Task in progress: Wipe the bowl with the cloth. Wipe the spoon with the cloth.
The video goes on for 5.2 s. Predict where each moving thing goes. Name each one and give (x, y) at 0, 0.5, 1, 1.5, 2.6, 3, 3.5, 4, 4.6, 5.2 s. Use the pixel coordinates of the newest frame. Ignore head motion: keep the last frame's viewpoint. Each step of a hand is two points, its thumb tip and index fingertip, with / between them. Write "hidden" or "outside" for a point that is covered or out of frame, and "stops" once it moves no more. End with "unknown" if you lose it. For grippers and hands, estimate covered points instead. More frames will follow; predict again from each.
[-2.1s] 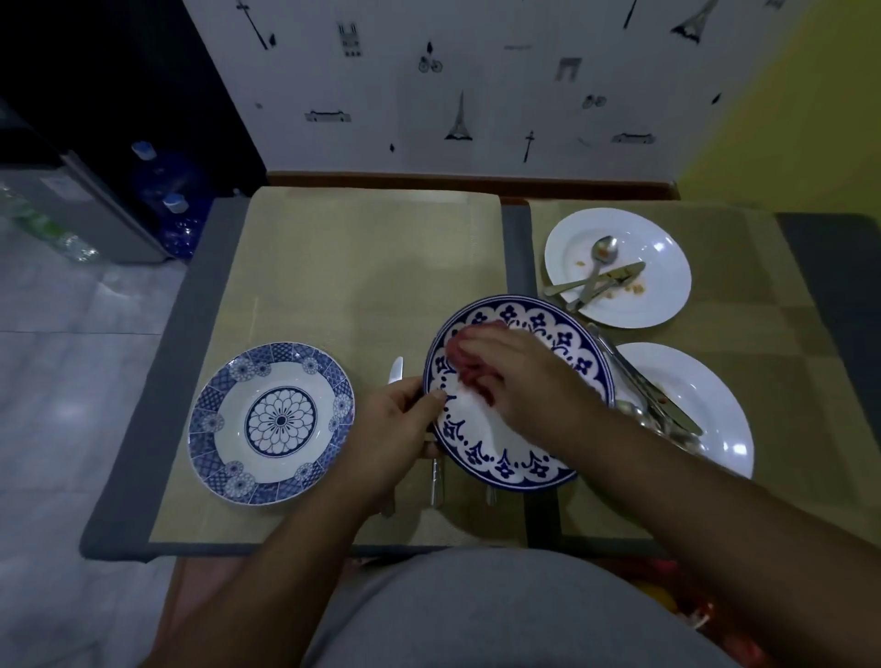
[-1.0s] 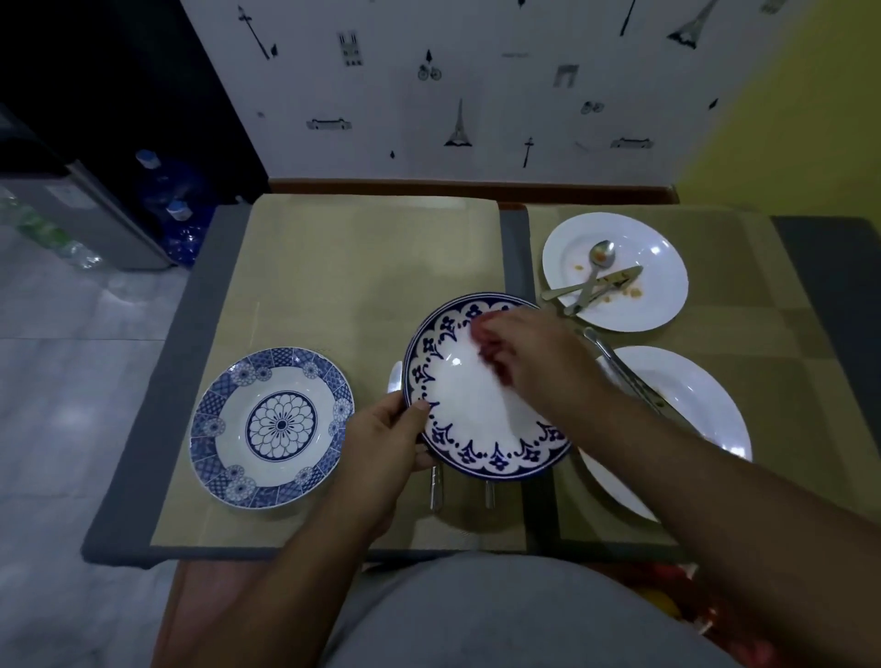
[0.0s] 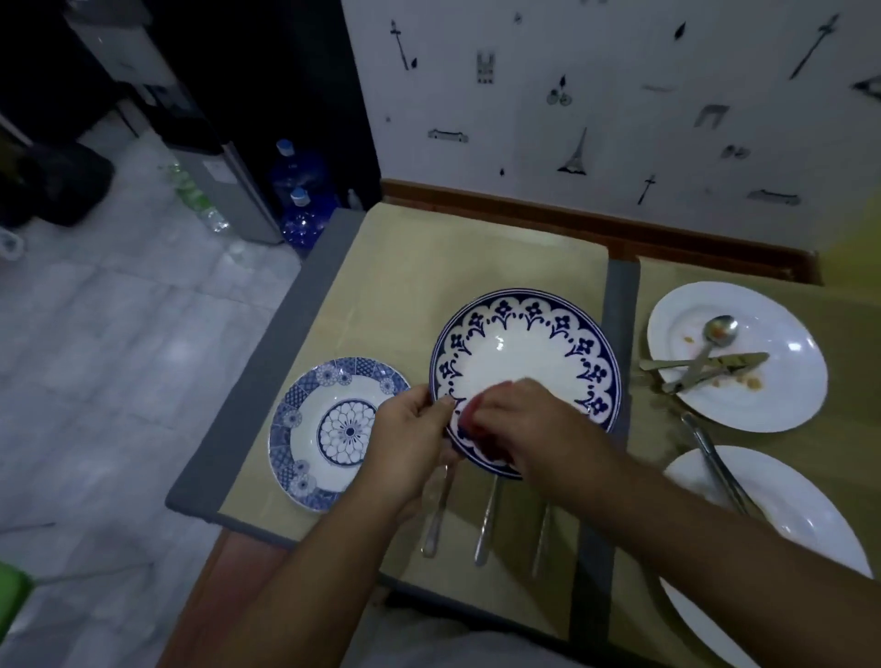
white bowl with navy arch-patterned rim: (524, 383) (406, 277) stops
red cloth: (478, 420) (429, 288) (408, 287) (430, 300) (833, 573) (846, 579) (853, 583) (801, 569) (770, 535) (768, 523)
steel spoon: hidden hidden hidden hidden hidden hidden (727, 503) (682, 512) (704, 534) (699, 550)
left hand: (452, 402)/(468, 393) (353, 288)/(361, 287) (351, 281)/(360, 284) (371, 304)/(367, 283) (714, 487)/(736, 502) (721, 475)/(720, 488) (694, 469)/(695, 472) (625, 490)/(630, 487) (670, 545)/(669, 525) (673, 583)/(696, 575)
right hand: (489, 455)/(464, 425) (440, 289)/(425, 270) (419, 292)/(405, 275) (443, 307)/(426, 282) (851, 589)/(825, 538) (856, 597)/(838, 542) (859, 596)/(848, 542) (804, 578)/(798, 526) (753, 562)/(749, 519) (760, 557)/(762, 507)

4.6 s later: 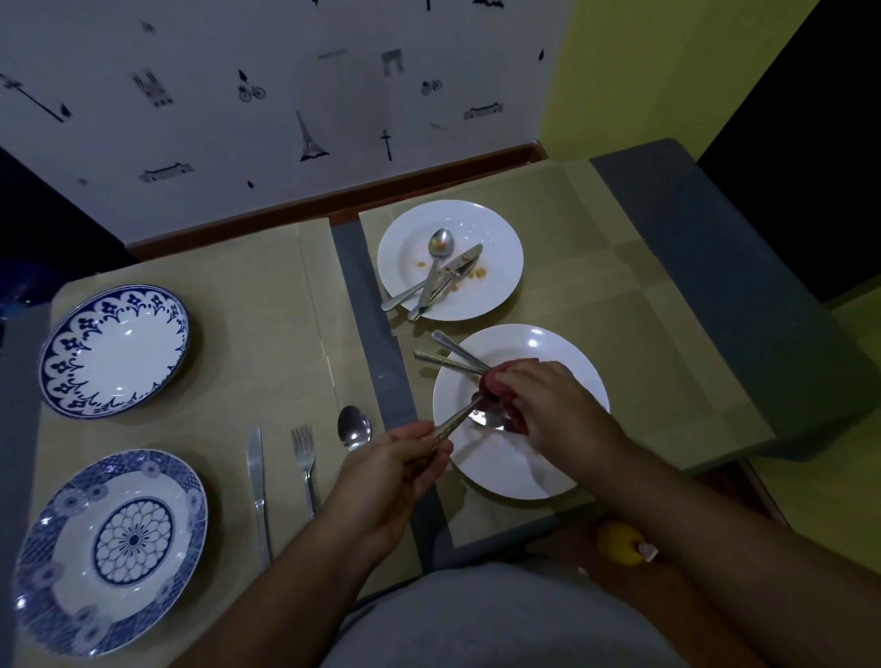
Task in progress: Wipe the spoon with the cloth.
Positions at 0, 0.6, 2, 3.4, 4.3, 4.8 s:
red cloth: (504, 387) (501, 379) (503, 372) (475, 409) (470, 411) (421, 407)
steel spoon: (457, 419) (463, 432) (465, 425) (455, 445) (406, 428) (325, 404)
left hand: (433, 446)/(435, 428) (451, 473)/(470, 453) (451, 443)/(467, 436) (462, 451)/(471, 445) (415, 433)/(424, 434) (325, 391)/(325, 378)
right hand: (504, 415)/(486, 384) (508, 407)/(492, 369) (514, 371)/(485, 360) (483, 426)/(462, 414) (476, 410)/(453, 398) (422, 405)/(401, 386)

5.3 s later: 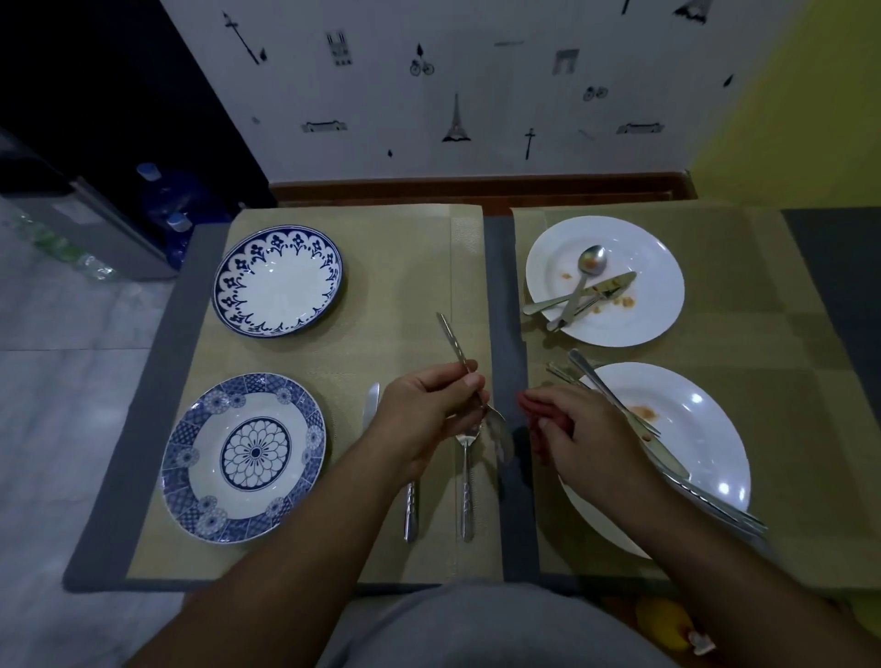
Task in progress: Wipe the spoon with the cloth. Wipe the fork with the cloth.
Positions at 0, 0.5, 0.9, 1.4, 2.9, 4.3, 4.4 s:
red cloth: (537, 417) (507, 345) (493, 325) (500, 333) (699, 468) (652, 429) (653, 426)
steel spoon: (472, 381) (459, 307) stops
steel fork: (577, 386) hidden hidden hidden (551, 435) (585, 462) (585, 457)
left hand: (474, 382)/(477, 368) (460, 304)/(455, 294) (459, 297)/(459, 290) (456, 296)/(452, 287) (537, 431)/(546, 426) (594, 499)/(613, 475) (594, 481)/(609, 473)
right hand: (542, 418)/(521, 391) (511, 342)/(495, 323) (500, 321)/(484, 301) (505, 329)/(491, 307) (706, 467)/(689, 434) (666, 431)/(644, 411) (675, 432)/(652, 407)

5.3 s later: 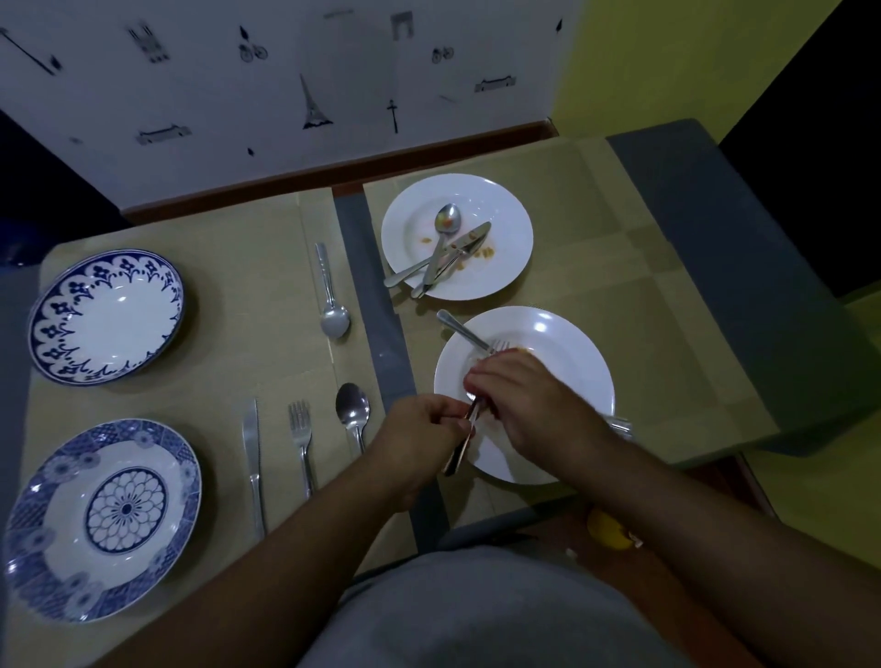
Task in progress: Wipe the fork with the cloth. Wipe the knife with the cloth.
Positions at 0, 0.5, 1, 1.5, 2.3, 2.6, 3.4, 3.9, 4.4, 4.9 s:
red cloth: (479, 387) (520, 349) (484, 386) (507, 372) (405, 398) (383, 402) (327, 367) (302, 323) (304, 324) (334, 333)
steel fork: (474, 410) (457, 410) (461, 430) (439, 434) (327, 378) (303, 391) (272, 330) (282, 312) stops
left hand: (464, 419)/(476, 416) (450, 412)/(463, 411) (461, 425)/(476, 419) (446, 411)/(456, 413) (326, 383)/(321, 370) (290, 385)/(303, 375) (272, 340)/(273, 333) (277, 308)/(277, 302) (283, 323)/(273, 289) (309, 341)/(293, 296)
right hand: (488, 415)/(468, 392) (531, 348)/(510, 329) (489, 401)/(478, 396) (509, 366)/(493, 350) (409, 394)/(387, 371) (388, 401)/(363, 380) (333, 365)/(309, 348) (309, 319)/(288, 304) (309, 320)/(289, 302) (341, 335)/(316, 314)

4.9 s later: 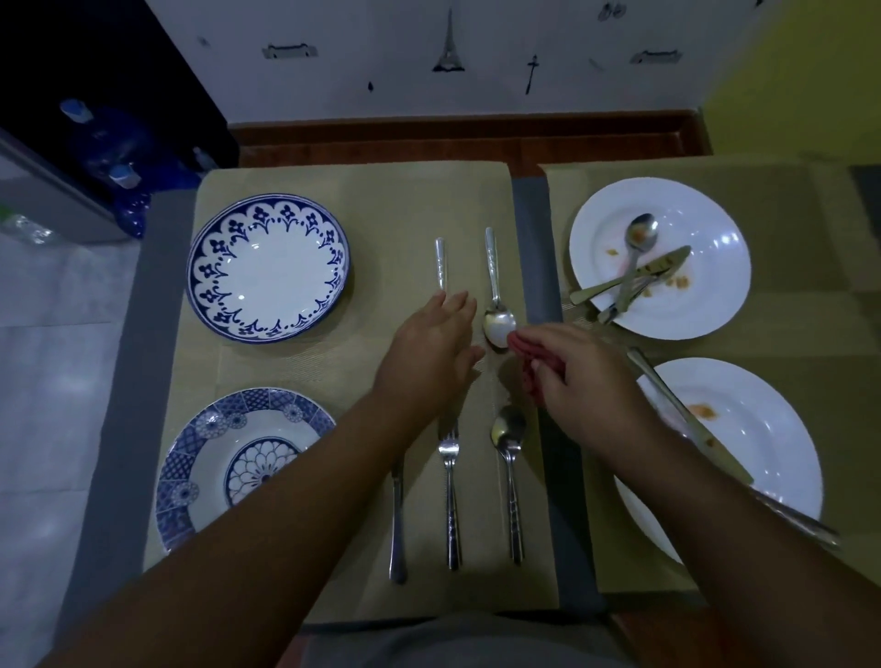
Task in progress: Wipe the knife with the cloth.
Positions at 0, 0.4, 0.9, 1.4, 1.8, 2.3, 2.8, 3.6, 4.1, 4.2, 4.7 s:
red cloth: (530, 357) (702, 440) (781, 488) (787, 473) (723, 470) (770, 441) (711, 460) (716, 447) (761, 419) (775, 425) (698, 471)
steel table knife: (690, 417) (690, 417) (693, 420) (689, 423) (692, 475) (664, 476) (681, 477) (669, 481) (685, 483) (678, 484) (623, 435)
left hand: (481, 351)/(471, 294) (636, 406)/(631, 401) (676, 385)/(671, 377) (656, 428)/(661, 420) (660, 484)/(695, 498) (657, 496)/(672, 497) (668, 498)/(685, 491) (668, 496)/(683, 491) (677, 504)/(694, 502) (676, 503)/(689, 504) (637, 455)/(647, 460)
right hand: (537, 361)/(513, 330) (707, 441)/(688, 406) (797, 492)/(767, 461) (789, 479)/(785, 433) (728, 492)/(713, 462) (784, 456)/(766, 420) (724, 489)/(704, 462) (717, 462)/(711, 460) (787, 425)/(749, 412) (794, 422)/(764, 393) (706, 465)/(686, 432)

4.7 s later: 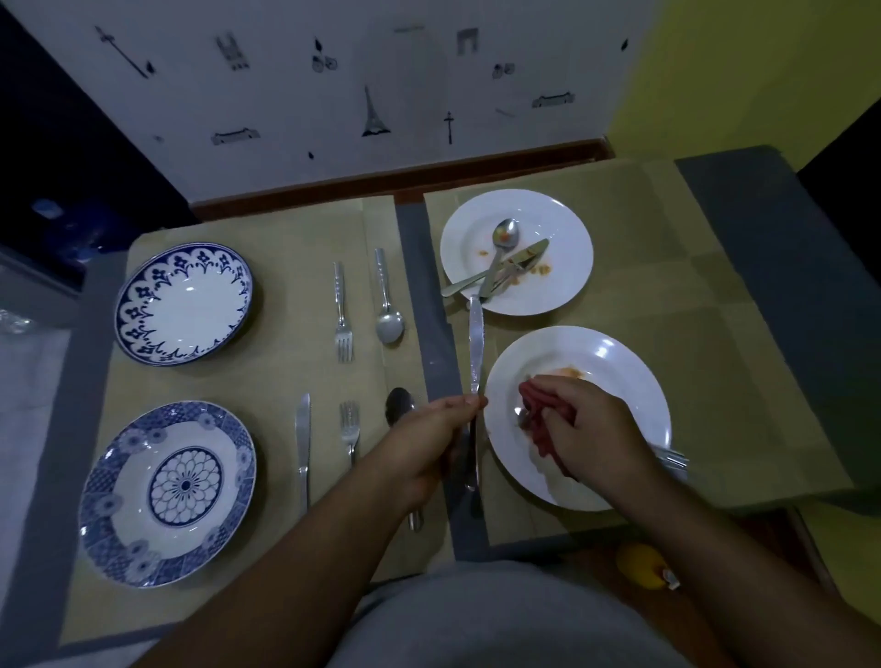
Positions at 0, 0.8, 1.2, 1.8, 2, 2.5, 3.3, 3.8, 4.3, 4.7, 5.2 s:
red cloth: (540, 412) (440, 418) (388, 430) (321, 349) (317, 343) (317, 349) (316, 351) (398, 370) (550, 401) (589, 422) (631, 417)
steel table knife: (475, 391) (373, 398) (331, 440) (302, 341) (309, 326) (304, 324) stops
left hand: (481, 403)/(492, 407) (351, 374)/(360, 361) (324, 411)/(326, 399) (294, 331)/(295, 321) (301, 312)/(296, 307) (284, 320)/(291, 313) (292, 369)/(297, 326) (372, 381)/(372, 337) (521, 442)/(515, 391) (543, 461)/(539, 412) (587, 459)/(592, 461)
right hand: (545, 406)/(526, 380) (441, 411)/(412, 386) (397, 431)/(367, 407) (333, 350)/(319, 351) (329, 344)/(308, 339) (332, 350)/(309, 342) (330, 352)/(318, 350) (409, 375)/(390, 365) (563, 411)/(542, 389) (604, 431)/(580, 403) (648, 420)/(617, 406)

